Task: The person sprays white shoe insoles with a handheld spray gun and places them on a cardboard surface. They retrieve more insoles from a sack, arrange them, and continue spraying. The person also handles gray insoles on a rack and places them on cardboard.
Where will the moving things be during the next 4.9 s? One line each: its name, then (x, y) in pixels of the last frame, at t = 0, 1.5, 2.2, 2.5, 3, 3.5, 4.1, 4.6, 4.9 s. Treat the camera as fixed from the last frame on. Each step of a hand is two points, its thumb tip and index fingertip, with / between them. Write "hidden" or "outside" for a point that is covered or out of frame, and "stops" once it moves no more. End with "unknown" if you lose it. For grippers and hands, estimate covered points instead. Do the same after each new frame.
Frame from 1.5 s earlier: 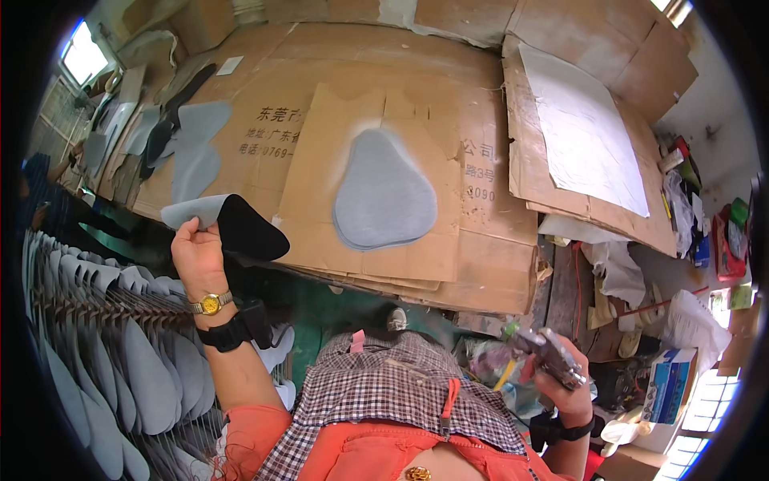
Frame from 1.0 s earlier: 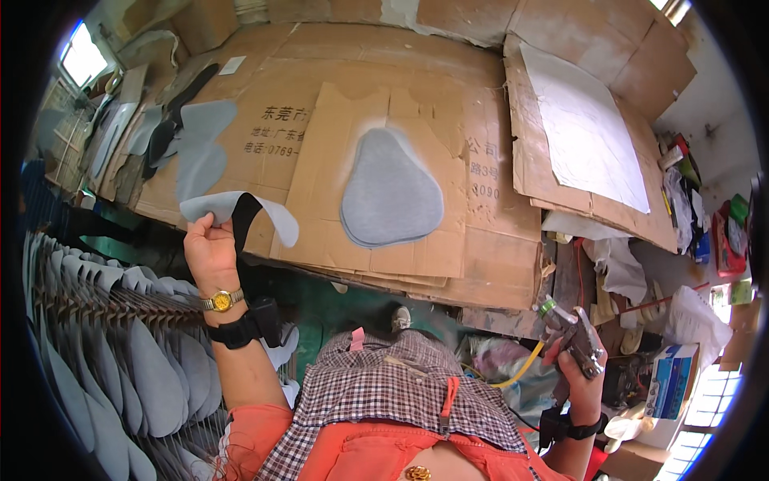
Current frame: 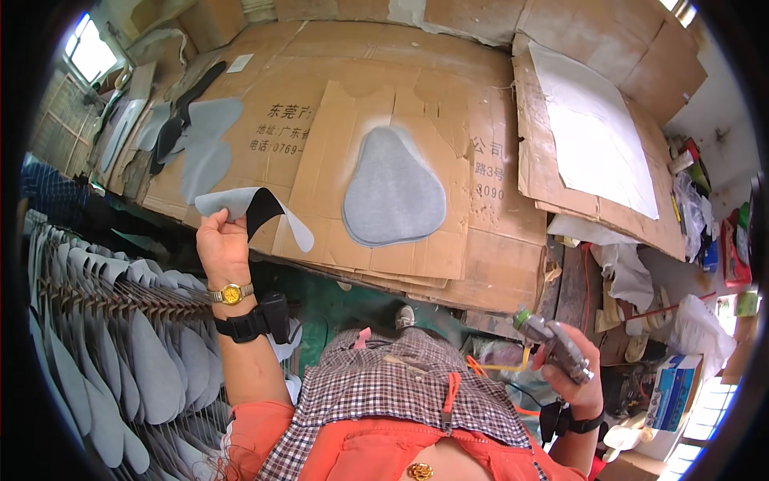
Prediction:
metal spray gun: (556, 345) (444, 220) (427, 154) (419, 173) hidden hidden hidden hidden hidden
right hand: (543, 371)/(551, 330) (442, 228)/(419, 195) (413, 148)/(420, 132) (314, 169)/(312, 145) unknown

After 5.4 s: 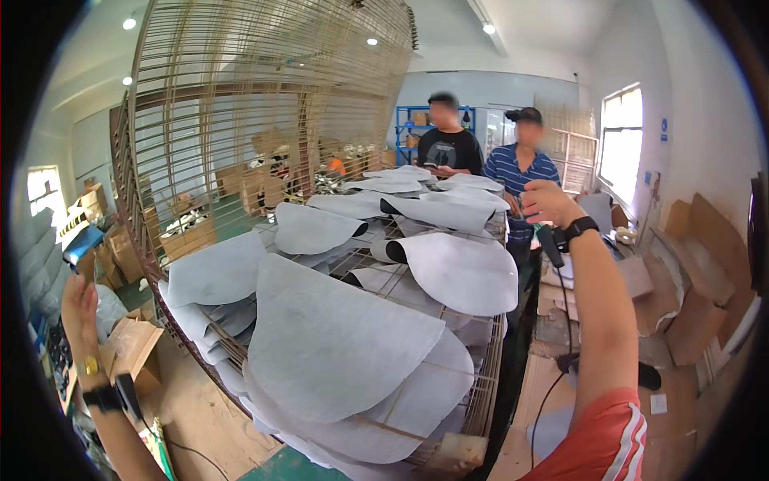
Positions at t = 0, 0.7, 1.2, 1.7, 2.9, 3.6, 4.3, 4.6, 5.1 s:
hinged wire rack shelf: (282, 120) (241, 109) (253, 121) (299, 175) (337, 238) (342, 244) (340, 240) (333, 235) (333, 235)
left hand: (74, 282)/(78, 273) (167, 169)/(145, 152) (155, 179)/(155, 161) (178, 220)/(178, 207) (201, 302)/(201, 285) (198, 306)/(198, 287) (197, 302)/(196, 281) (157, 271)/(150, 254) (147, 250)/(142, 242)
right hand: (523, 197)/(526, 191) (558, 387)/(560, 375) (497, 447)/(497, 448) (506, 464)/(500, 464) (454, 475)/(451, 475) (452, 475)/(449, 474) (456, 472)/(453, 470) (470, 475)/(471, 470) (472, 471)/(478, 462)

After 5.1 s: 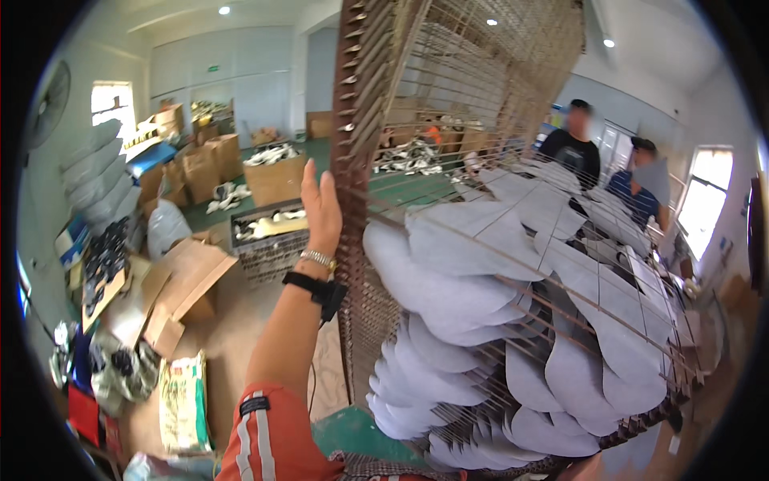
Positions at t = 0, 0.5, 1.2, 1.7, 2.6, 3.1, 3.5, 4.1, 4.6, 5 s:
left hand: (328, 176)/(311, 163) (327, 178)/(326, 175) (330, 176)/(327, 172) (330, 176)/(328, 174) (323, 180)/(314, 167) (390, 391)/(412, 362) (410, 462)/(419, 434) (301, 198)/(302, 183) (317, 189)/(334, 195) (331, 224)/(339, 220)
right hand: (592, 448)/(597, 441) (594, 437)/(598, 430) (598, 426)/(601, 419) (598, 423)/(599, 416) (597, 438)/(598, 429) (604, 453)/(606, 443) (612, 445)/(611, 437) (605, 446)/(599, 436) (605, 430)/(606, 426) (456, 419)/(455, 419)

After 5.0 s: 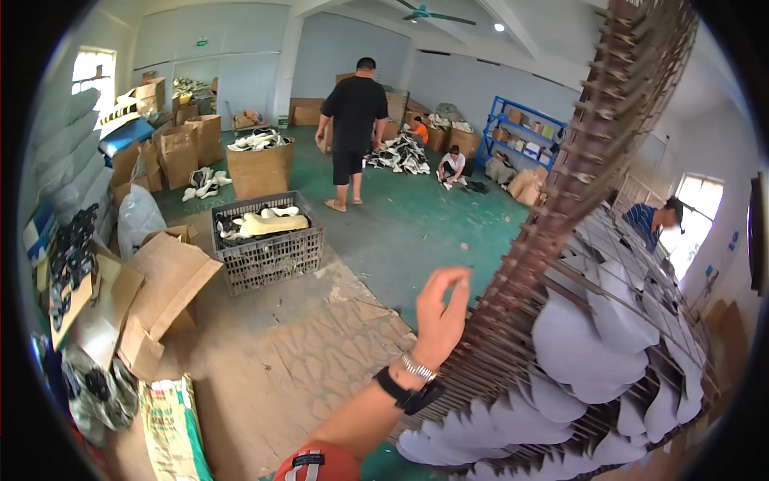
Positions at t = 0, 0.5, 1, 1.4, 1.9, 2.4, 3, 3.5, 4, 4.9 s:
left hand: (459, 279)/(464, 272) (222, 325)/(227, 325) outside outside outside outside unknown
right hand: (514, 448)/(509, 447) (379, 428)/(378, 433) (286, 335)/(287, 336) (210, 352)/(213, 355) (175, 399)/(178, 399) outside unknown

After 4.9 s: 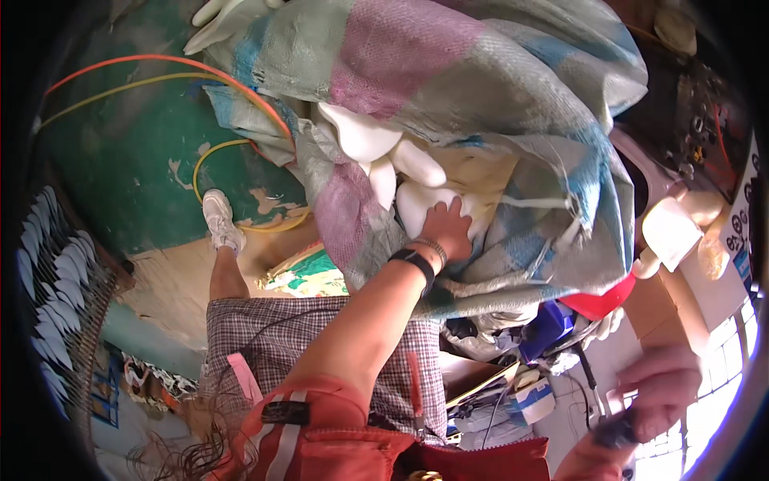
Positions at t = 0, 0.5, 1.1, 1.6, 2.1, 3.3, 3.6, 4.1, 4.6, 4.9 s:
striped woven sack: (463, 132) (452, 129) (455, 148) (460, 146) (473, 157) (430, 65) stops
stack of white foam saddle pads: (475, 186) (464, 198) (456, 208) (468, 209) (413, 159) (178, 85) (192, 89) (226, 111) (238, 88) (240, 94)
white foam saddle pad: hidden hidden hidden hidden hidden (301, 85) (262, 55) (265, 44) (265, 44) (254, 37)
white foam saddle pad: hidden hidden hidden hidden hidden hidden (291, 87) (343, 73) (354, 66) (324, 38)
left hand: (462, 242)/(464, 224) (448, 204)/(446, 200) (436, 195)/(440, 204) (440, 182)/(448, 188) (374, 181)/(384, 192) (137, 165)/(161, 132) (161, 112)/(168, 117) (191, 104)/(190, 118) (224, 72)/(202, 86) (228, 79)/(223, 96)
right hand: (616, 403)/(623, 373) (487, 146)/(487, 142) (462, 140)/(463, 136) (467, 147)/(469, 142) (505, 192)/(501, 178) (275, 161)/(292, 161) (311, 111)/(315, 53) (358, 74)/(342, 33) (357, 79)/(353, 54) (327, 69)/(321, 58)

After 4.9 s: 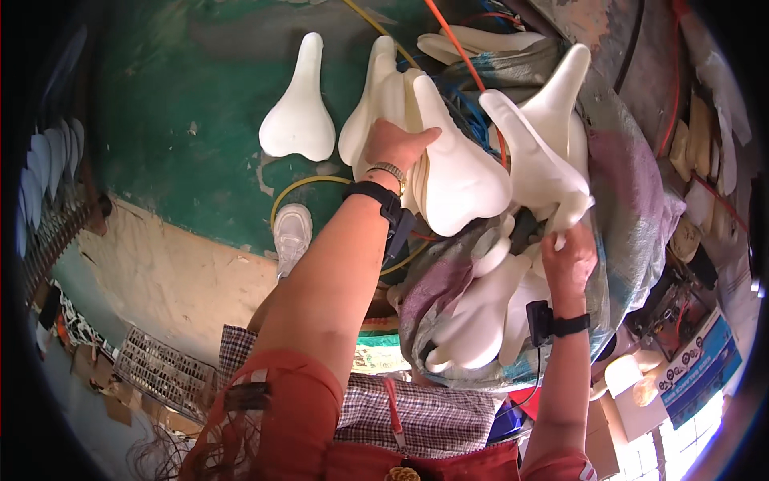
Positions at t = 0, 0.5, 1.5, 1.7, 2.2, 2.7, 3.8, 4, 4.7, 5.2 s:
stack of white foam saddle pads: (430, 156) (424, 155) (419, 141) (417, 142) (404, 147) (395, 145) (397, 149) (398, 146) (402, 116) (450, 179)
white foam saddle pad: (299, 111) (299, 111) (299, 111) (299, 111) (299, 111) (299, 125) (223, 153) (227, 156) (431, 187) (400, 190)
white foam saddle pad: (535, 162) (517, 149) (524, 150) (547, 164) (432, 176) (439, 171) (443, 174) (442, 172) hidden hidden
white foam saddle pad: (568, 214) (532, 193) (530, 175) (557, 172) (446, 198) (456, 192) (459, 195) (457, 193) hidden hidden
white foam saddle pad: (553, 106) (553, 106) (553, 106) (553, 106) (553, 106) (553, 106) (553, 106) (553, 106) (545, 118) (579, 174)
left hand: (434, 134)/(395, 132) (437, 140)/(408, 127) (375, 120)/(367, 108) (382, 117)/(361, 94) (397, 122)/(364, 102) (278, 117)/(273, 118) (172, 144)/(179, 128) (175, 149)/(183, 134) (408, 161)/(399, 150) (398, 173)/(398, 146)
right hand: (550, 232)/(558, 225) (539, 180)/(548, 150) (534, 156)/(540, 140) (569, 159)/(581, 136) (455, 152)/(451, 119) (464, 151)/(455, 121) (468, 152)/(457, 124) (466, 152)/(455, 123) (573, 133)/(582, 127) (473, 195)/(475, 191)

